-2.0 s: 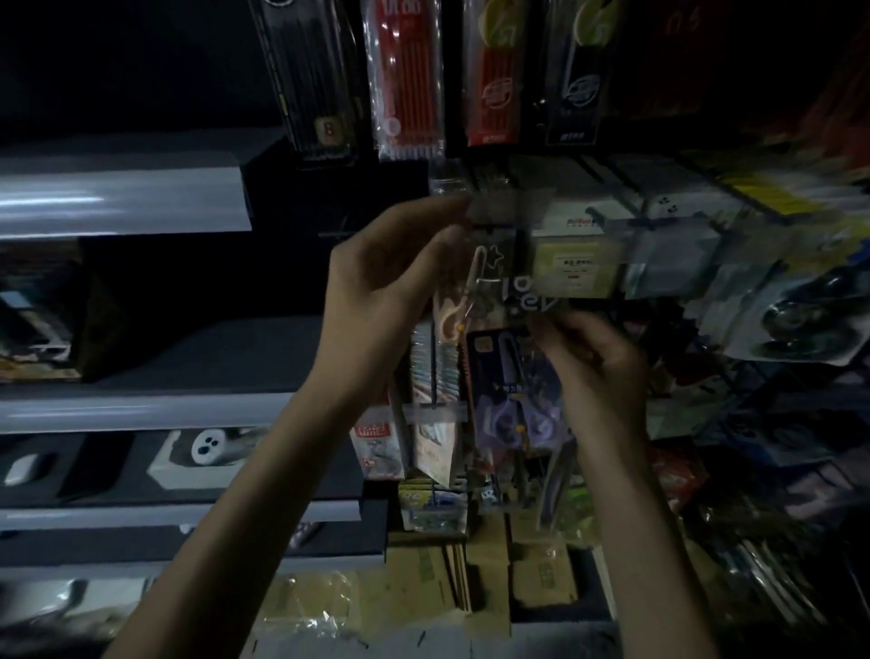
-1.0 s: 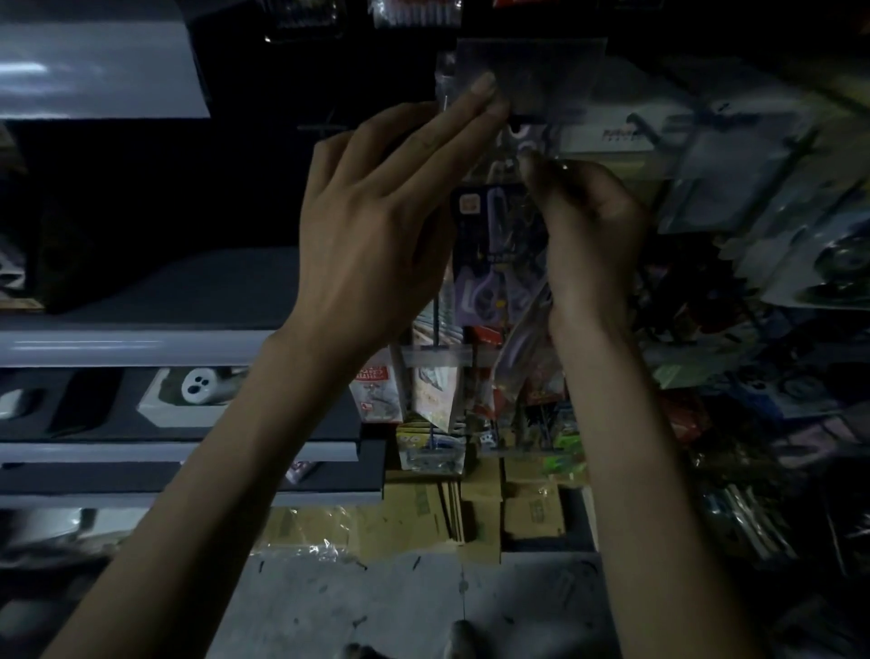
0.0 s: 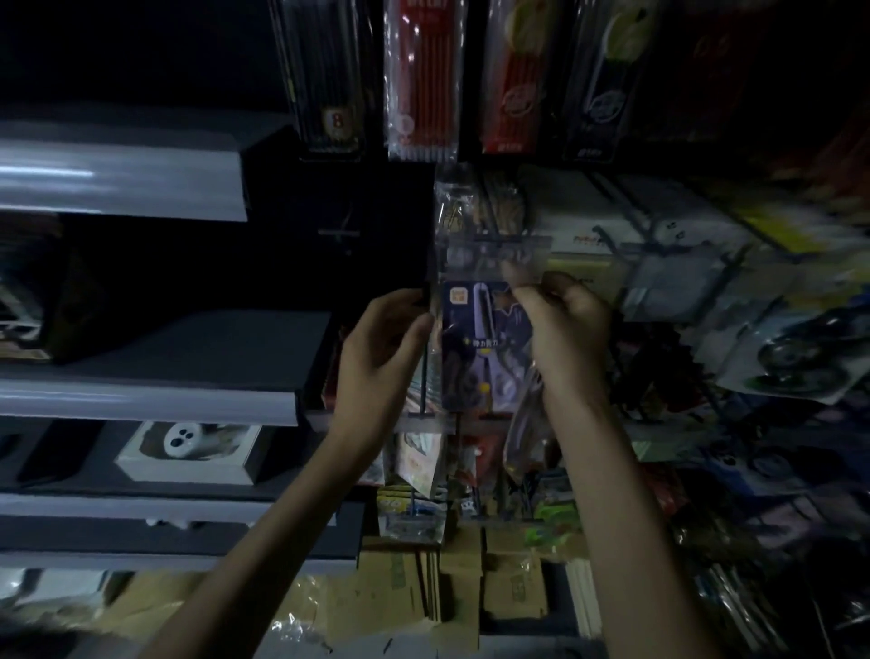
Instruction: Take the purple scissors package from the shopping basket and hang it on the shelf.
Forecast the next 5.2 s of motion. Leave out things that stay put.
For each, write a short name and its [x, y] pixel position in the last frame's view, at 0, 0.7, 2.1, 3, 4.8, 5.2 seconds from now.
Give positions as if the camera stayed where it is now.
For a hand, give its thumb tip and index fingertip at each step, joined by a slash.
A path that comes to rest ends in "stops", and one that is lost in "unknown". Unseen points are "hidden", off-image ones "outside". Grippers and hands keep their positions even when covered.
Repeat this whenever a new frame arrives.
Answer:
purple scissors package: [485, 330] [482, 327] [476, 297] [465, 296] [462, 306] [462, 306]
purple scissors package: [525, 428] [542, 493] [498, 438] [490, 436] [408, 522] [337, 568]
left hand: [422, 321]/[422, 299] [444, 356]/[440, 359] [447, 304]/[455, 293] [451, 315]/[444, 301] unknown
right hand: [515, 271]/[513, 296] [503, 345]/[514, 350] [498, 290]/[512, 283] [478, 300]/[497, 294] [420, 449]/[400, 465] [410, 450]/[412, 460]

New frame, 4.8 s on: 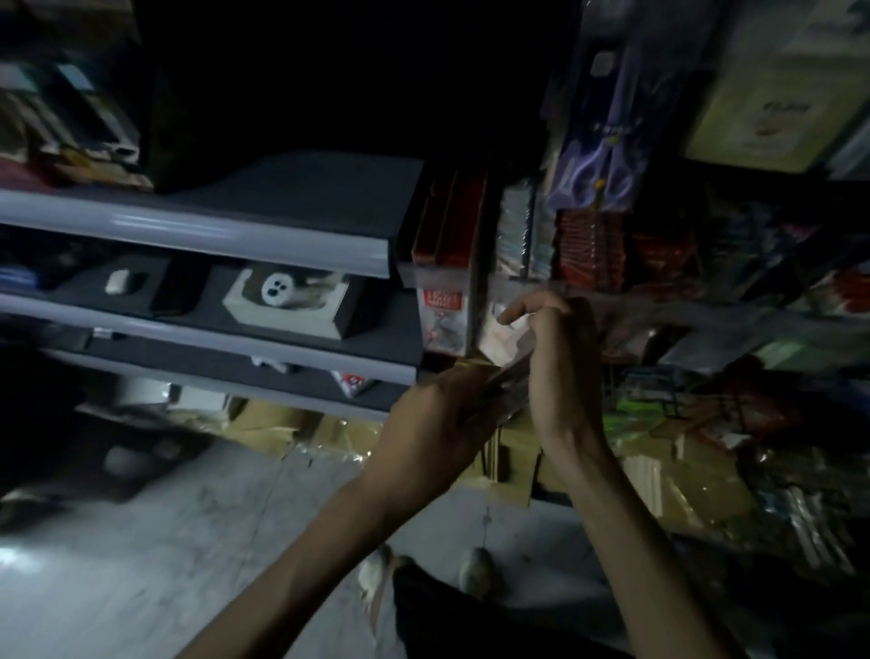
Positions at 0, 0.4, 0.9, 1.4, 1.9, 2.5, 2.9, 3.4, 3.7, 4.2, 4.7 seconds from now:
purple scissors package: [508, 380] [421, 415] [416, 419] [532, 351] [741, 308] [755, 294] [716, 292] [689, 203] [677, 165] [666, 142] [654, 153]
right hand: [531, 307]/[504, 323] [519, 307]/[518, 320] [433, 348]/[433, 352] [545, 305]/[542, 317] [735, 265]/[737, 270] [751, 251]/[744, 258] [715, 238]/[712, 234] [726, 115]/[709, 141] [718, 77]/[699, 99] [698, 47]/[696, 65] [675, 94]/[662, 115]

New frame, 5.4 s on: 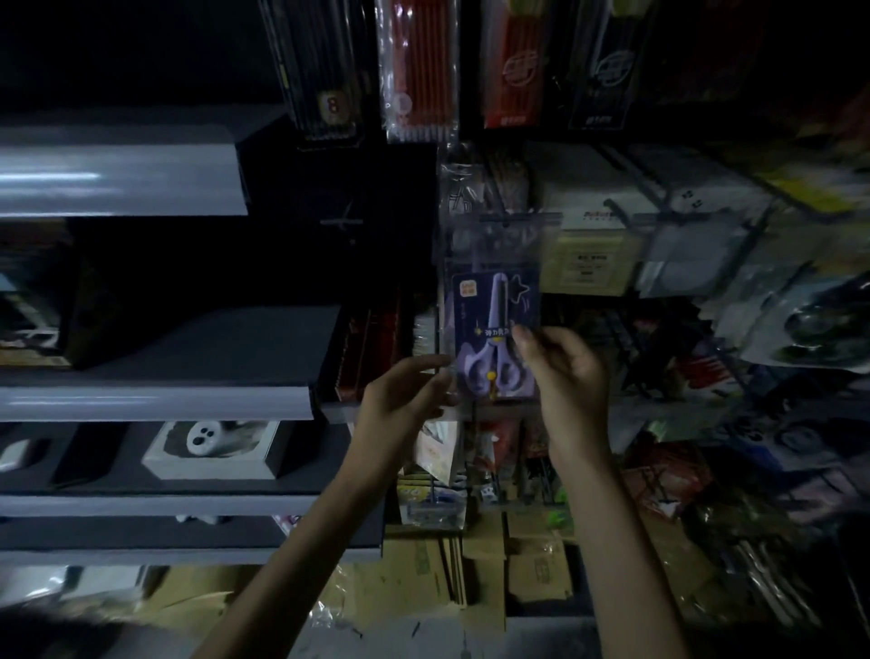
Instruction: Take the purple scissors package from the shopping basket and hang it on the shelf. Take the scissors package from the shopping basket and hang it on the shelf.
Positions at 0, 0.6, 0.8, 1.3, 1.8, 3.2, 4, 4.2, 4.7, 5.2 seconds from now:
purple scissors package: [495, 319] [490, 307] [485, 300] [483, 285] [484, 281] [474, 296] stops
left hand: [445, 378]/[449, 360] [461, 356]/[457, 350] [454, 344]/[451, 339] [460, 319]/[441, 305] [465, 314]/[457, 278] [346, 501]/[324, 460] outside unknown
right hand: [523, 336]/[522, 337] [497, 362]/[519, 348] [492, 347]/[519, 334] [496, 326]/[524, 315] [491, 308]/[523, 276] [403, 454]/[416, 405] outside outside unknown

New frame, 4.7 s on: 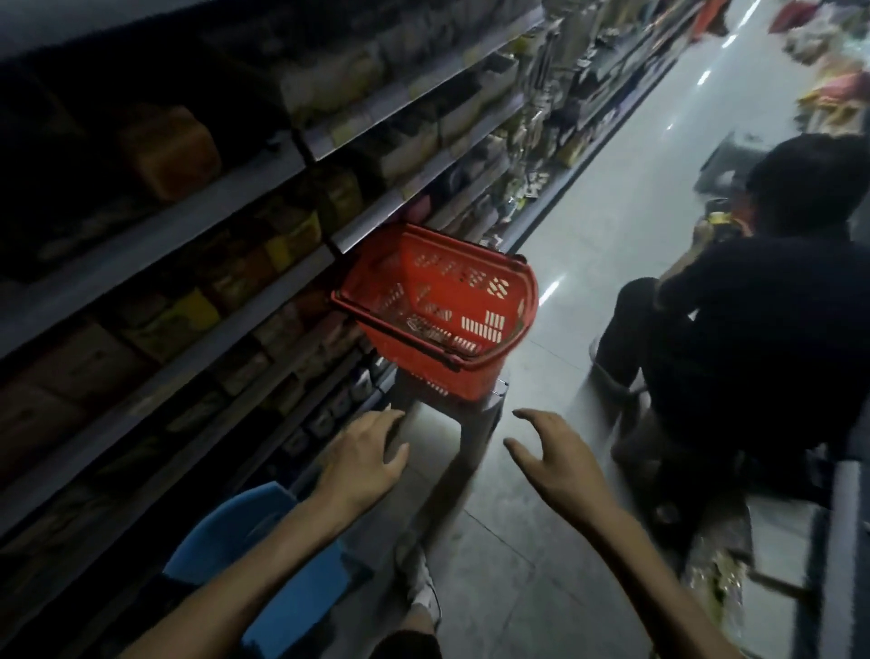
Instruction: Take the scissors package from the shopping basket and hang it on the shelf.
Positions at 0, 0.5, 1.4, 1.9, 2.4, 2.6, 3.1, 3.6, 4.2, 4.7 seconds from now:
green scissors package: [430, 332] [430, 332] [414, 332] [430, 334] [476, 222] [497, 191] [622, 209] [794, 407] outside hidden
left hand: [405, 447]/[399, 414] [401, 343]/[397, 324] [407, 326]/[408, 326] [408, 324]/[408, 333] [471, 221]/[456, 228] [512, 182]/[507, 201] [615, 193]/[619, 206] [801, 373]/[797, 394] outside unknown
right hand: [507, 440]/[515, 410] [461, 324]/[462, 315] [423, 351]/[422, 334] [455, 334]/[448, 326] [490, 248]/[486, 223] [503, 223]/[508, 190] [665, 208]/[668, 191] outside unknown

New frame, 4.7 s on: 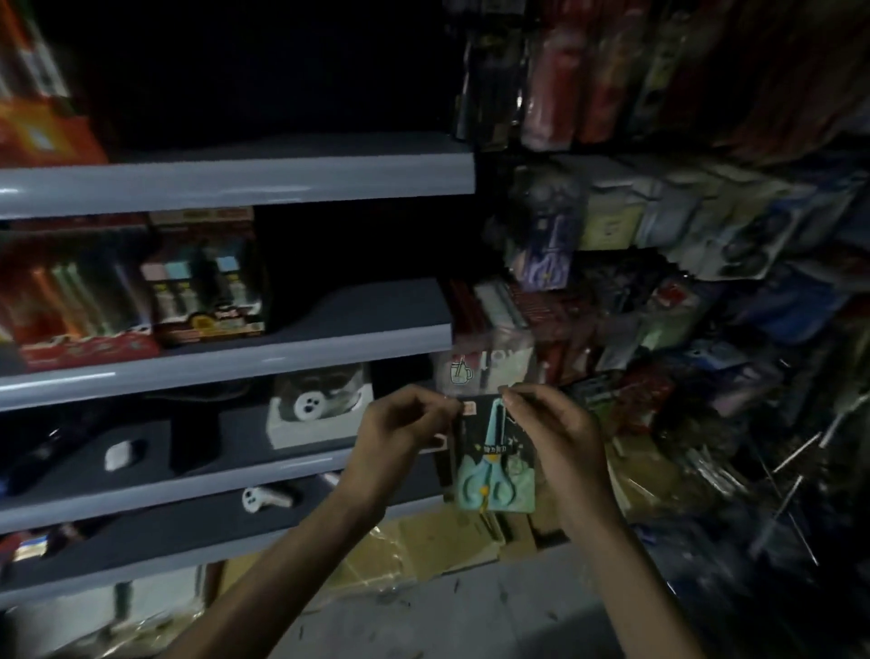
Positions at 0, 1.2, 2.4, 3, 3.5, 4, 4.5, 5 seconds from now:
green scissors package: [492, 439] [610, 310] [588, 274] [580, 254] [578, 251] [566, 252] stops
clear plastic price tag holder: [560, 217] [560, 217] [588, 178] [592, 174] [593, 175] [594, 175] [591, 205] [591, 205]
left hand: [447, 406]/[448, 418] [558, 267]/[559, 266] [575, 221]/[596, 187] [575, 217]/[592, 186] [570, 220]/[593, 184] [571, 218]/[595, 187] [540, 267]/[540, 247] [545, 262]/[543, 256]
right hand: [510, 394]/[504, 394] [616, 281]/[611, 285] [600, 237]/[593, 242] [588, 214]/[586, 222] [589, 206]/[585, 215] [578, 211]/[576, 216] [585, 235]/[582, 238] [576, 241]/[586, 239]

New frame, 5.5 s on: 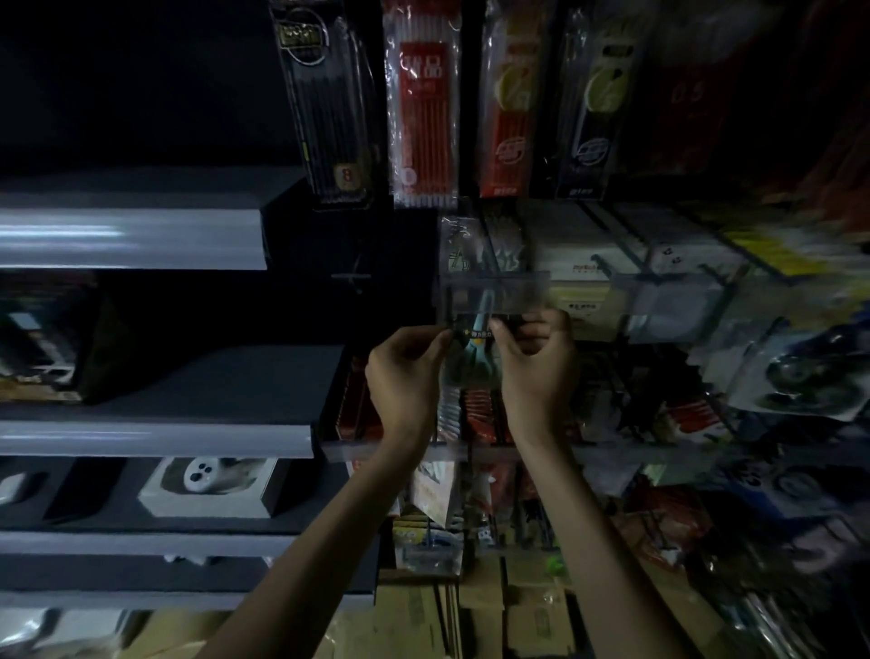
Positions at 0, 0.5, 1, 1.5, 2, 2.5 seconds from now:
left hand: [448, 334]/[447, 332] [447, 337]/[445, 335] [458, 357]/[449, 327] [454, 359]/[441, 335] [455, 361]/[448, 341] [452, 375]/[444, 364]
right hand: [496, 318]/[523, 318] [496, 324]/[523, 320] [485, 353]/[525, 321] [487, 356]/[528, 325] [492, 361]/[531, 330] [492, 376]/[520, 341]

